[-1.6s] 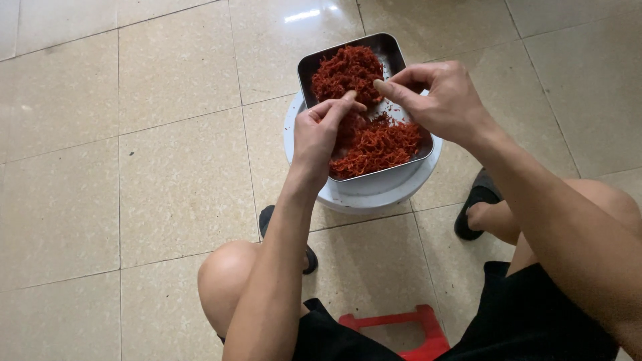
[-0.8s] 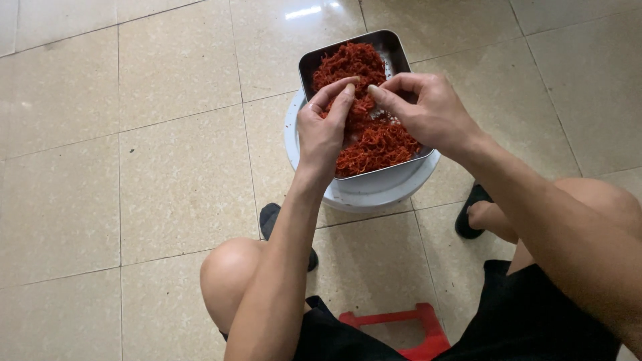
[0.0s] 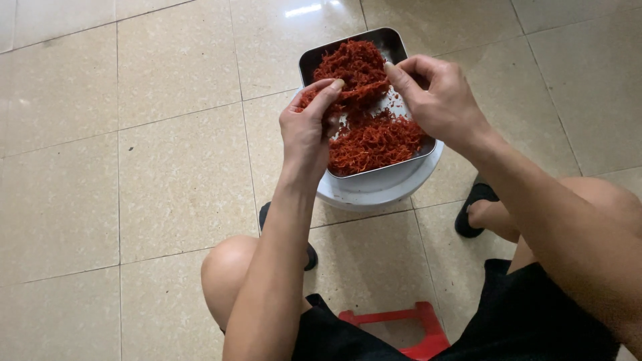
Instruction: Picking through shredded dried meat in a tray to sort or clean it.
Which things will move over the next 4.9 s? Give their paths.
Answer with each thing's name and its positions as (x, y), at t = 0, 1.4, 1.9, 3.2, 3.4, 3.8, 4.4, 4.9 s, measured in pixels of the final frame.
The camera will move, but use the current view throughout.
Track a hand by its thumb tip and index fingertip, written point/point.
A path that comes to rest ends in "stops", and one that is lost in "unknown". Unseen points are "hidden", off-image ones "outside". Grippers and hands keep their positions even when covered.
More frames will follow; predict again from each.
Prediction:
clump of red shredded dried meat: (346, 99) (339, 114) (345, 110) (343, 112) (344, 113) (348, 112) (352, 109) (346, 113)
left hand: (336, 88)/(335, 81) (356, 106)/(359, 102) (358, 106)/(360, 99) (360, 105)/(365, 101) (357, 108)/(364, 101) (353, 101)/(355, 86) (362, 97)/(371, 84) (360, 98)/(367, 95)
right hand: (389, 75)/(385, 84) (393, 68)/(389, 79) (378, 93)/(375, 100) (389, 85)/(387, 87) (385, 107)/(383, 97) (370, 101)/(366, 116) (374, 86)/(373, 94) (383, 75)/(383, 83)

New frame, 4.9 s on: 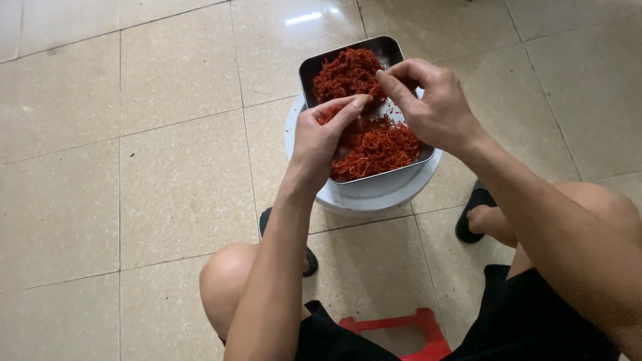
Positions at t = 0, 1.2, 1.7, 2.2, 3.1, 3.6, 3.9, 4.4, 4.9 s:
left hand: (358, 103)/(366, 101) (354, 113)/(355, 107) (358, 109)/(358, 103) (365, 112)/(365, 104) (357, 114)/(364, 111) (342, 96)/(343, 92) (354, 98)/(352, 94) (341, 94)/(341, 91) (364, 112)/(354, 113)
right hand: (381, 82)/(381, 89) (386, 84)/(383, 93) (376, 95)/(373, 102) (376, 91)/(374, 96) (371, 105)/(368, 114) (399, 70)/(397, 73) (372, 97)/(369, 97) (380, 95)/(378, 86) (383, 113)/(387, 107)

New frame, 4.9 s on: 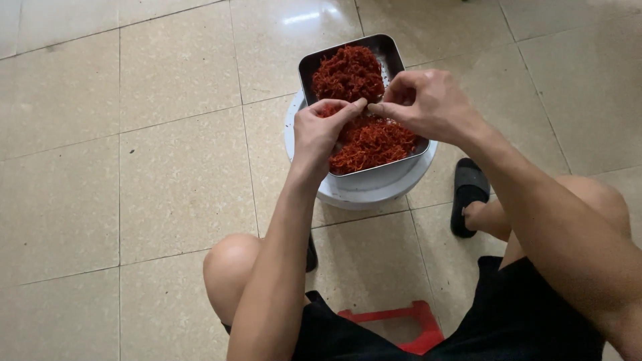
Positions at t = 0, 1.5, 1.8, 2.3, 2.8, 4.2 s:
left hand: (364, 108)/(354, 109) (326, 81)/(338, 76) (333, 84)/(342, 75) (341, 91)/(345, 85) (348, 91)/(356, 84) (358, 98)/(360, 93)
right hand: (382, 109)/(386, 103) (350, 111)/(345, 121) (358, 99)/(354, 103) (376, 75)/(375, 88) (366, 96)/(362, 102) (370, 88)/(365, 90)

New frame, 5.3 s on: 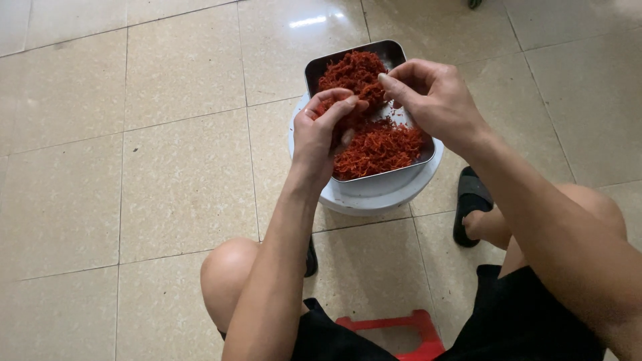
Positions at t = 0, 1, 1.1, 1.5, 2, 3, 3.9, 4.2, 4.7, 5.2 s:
left hand: (350, 102)/(350, 90) (368, 107)/(371, 101) (368, 107)/(371, 102) (371, 113)/(371, 105) (365, 106)/(373, 96) (363, 110)/(365, 106) (372, 115)/(368, 104) (367, 109)/(368, 103) (358, 107)/(364, 104) (353, 109)/(357, 102)
right hand: (385, 85)/(383, 88) (381, 87)/(379, 93) (378, 89)/(376, 95) (370, 99)/(373, 98) (377, 92)/(369, 97) (386, 92)/(384, 96) (377, 89)/(378, 93) (379, 87)/(377, 91) (395, 69)/(388, 76) (380, 77)/(385, 95)

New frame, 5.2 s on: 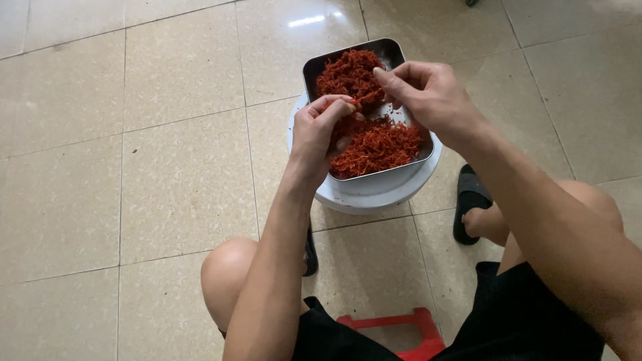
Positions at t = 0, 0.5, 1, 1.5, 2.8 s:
clump of red shredded dried meat: (344, 120) (351, 114) (357, 135) (351, 131) (352, 73)
left hand: (350, 108)/(354, 101) (352, 105)/(357, 99) (354, 117)/(365, 117) (353, 114)/(362, 116) (364, 80)/(340, 57)
right hand: (376, 75)/(382, 93) (371, 82)/(375, 97) (368, 109)/(366, 117) (382, 86)/(381, 95) (395, 88)/(388, 84)

